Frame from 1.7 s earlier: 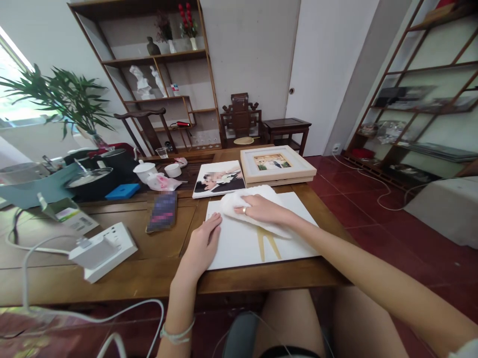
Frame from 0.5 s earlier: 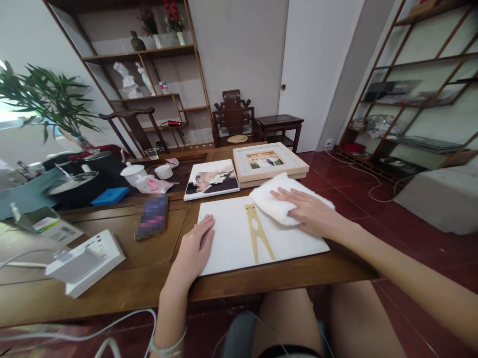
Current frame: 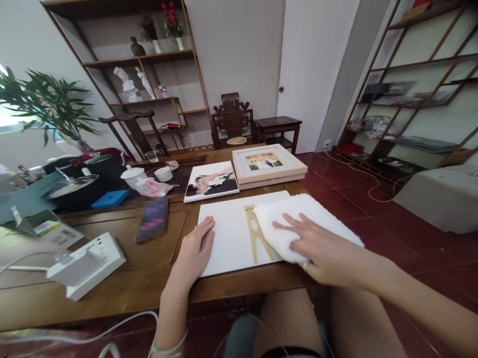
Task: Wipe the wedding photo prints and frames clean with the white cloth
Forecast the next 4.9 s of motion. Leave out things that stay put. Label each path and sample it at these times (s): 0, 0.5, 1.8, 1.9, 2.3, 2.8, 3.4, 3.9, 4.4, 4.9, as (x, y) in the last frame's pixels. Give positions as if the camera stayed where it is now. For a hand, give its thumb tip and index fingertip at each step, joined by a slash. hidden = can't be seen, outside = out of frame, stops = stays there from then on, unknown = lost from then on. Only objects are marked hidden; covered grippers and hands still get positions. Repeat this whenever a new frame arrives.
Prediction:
white cloth: (302, 228) (286, 208) (285, 206) (295, 221) (292, 219) (274, 228) (259, 206) (266, 256) (248, 205) (259, 251)
right hand: (311, 260)/(298, 264) (283, 229)/(275, 229) (279, 229)/(272, 229) (292, 248)/(285, 249) (281, 235)/(276, 235) (271, 260)/(260, 258) (250, 223)/(242, 222) (259, 309)/(251, 294) (234, 222)/(228, 219) (256, 301)/(247, 292)

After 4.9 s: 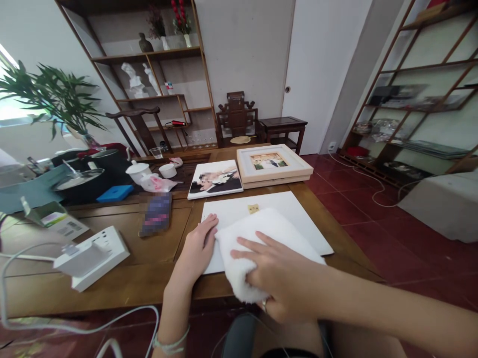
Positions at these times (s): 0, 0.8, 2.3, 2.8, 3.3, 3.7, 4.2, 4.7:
white cloth: (263, 251) (256, 239) (287, 200) (314, 239) (298, 205) (305, 218) (305, 214) (304, 225)
right hand: (260, 300)/(251, 291) (256, 270)/(259, 267) (279, 213)/(276, 212) (330, 276)/(330, 281) (293, 218)/(293, 217) (307, 249)/(307, 255) (303, 233)/(306, 231) (309, 258)/(313, 263)

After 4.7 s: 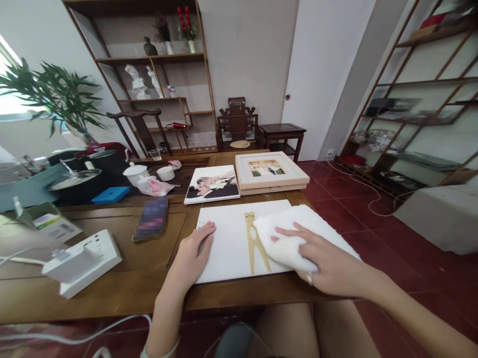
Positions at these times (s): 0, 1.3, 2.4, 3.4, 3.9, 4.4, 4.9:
white cloth: (299, 237) (300, 244) (292, 222) (271, 221) (266, 235) (255, 261) (256, 222)
right hand: (302, 271)/(306, 276) (313, 277)/(315, 277) (289, 235)/(295, 235) (259, 240)/(252, 239) (259, 260)/(256, 258) (240, 313)/(236, 297) (237, 241)/(236, 235)

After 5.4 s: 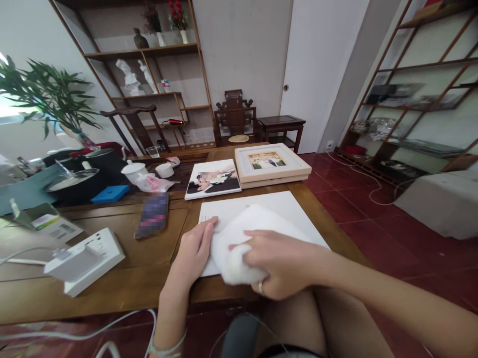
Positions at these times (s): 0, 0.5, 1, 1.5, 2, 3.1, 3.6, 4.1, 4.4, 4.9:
white cloth: (255, 244) (230, 205) (289, 202) (288, 202) (298, 224) (310, 241) (286, 202) (303, 232) (285, 202) (310, 245)
left hand: (213, 226)/(219, 221) (219, 233)/(222, 230) stops
right hand: (254, 281)/(254, 276) (217, 217)/(218, 216) (279, 213)/(280, 210) (295, 221)/(287, 228) (309, 253)/(297, 255) (330, 270)/(317, 271) (273, 219)/(272, 218) (312, 261)/(310, 265) (275, 218)/(270, 216) (337, 280)/(318, 286)

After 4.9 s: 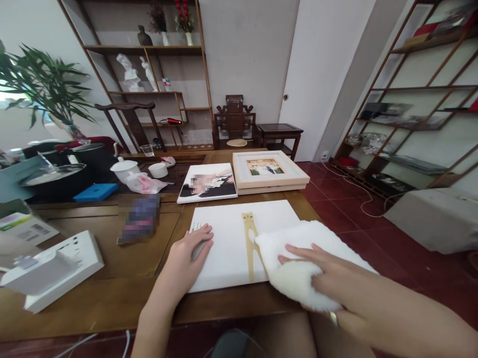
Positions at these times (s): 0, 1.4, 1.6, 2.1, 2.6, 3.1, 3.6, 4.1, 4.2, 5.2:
white cloth: (310, 262) (278, 218) (276, 255) (260, 214) (265, 266) (248, 238) (257, 228) (248, 263) (251, 245) (287, 211)
left hand: (213, 242)/(215, 239) (212, 243)/(216, 240) (212, 243)/(215, 239) (212, 243)/(215, 240) (212, 243)/(215, 239) (211, 243)/(215, 240) (208, 239)/(214, 228) (207, 237)/(214, 231) (211, 239)/(216, 234) (210, 242)/(216, 238)
right hand: (338, 303)/(318, 309) (264, 236)/(256, 234) (287, 296)/(270, 296) (250, 232)/(240, 228) (253, 314)/(246, 304) (236, 268)/(223, 263) (240, 252)/(230, 243) (243, 325)/(244, 309) (245, 279)/(247, 269) (279, 220)/(279, 219)

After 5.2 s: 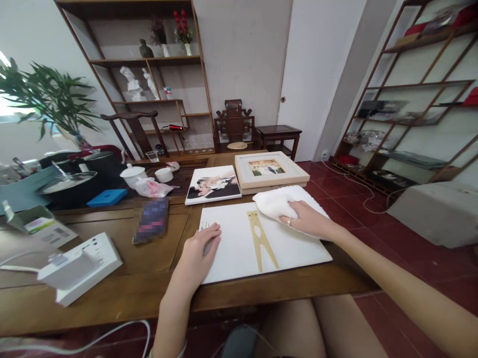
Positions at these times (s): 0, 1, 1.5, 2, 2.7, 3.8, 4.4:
white cloth: (290, 207) (287, 208) (318, 248) (287, 209) (311, 247) (299, 240) (283, 233)
right hand: (282, 215)/(283, 215) (273, 227)/(274, 223) (335, 282)/(327, 288) (279, 226)/(275, 224) (315, 279)/(314, 283) (301, 263)/(296, 255) (314, 252)/(299, 259)

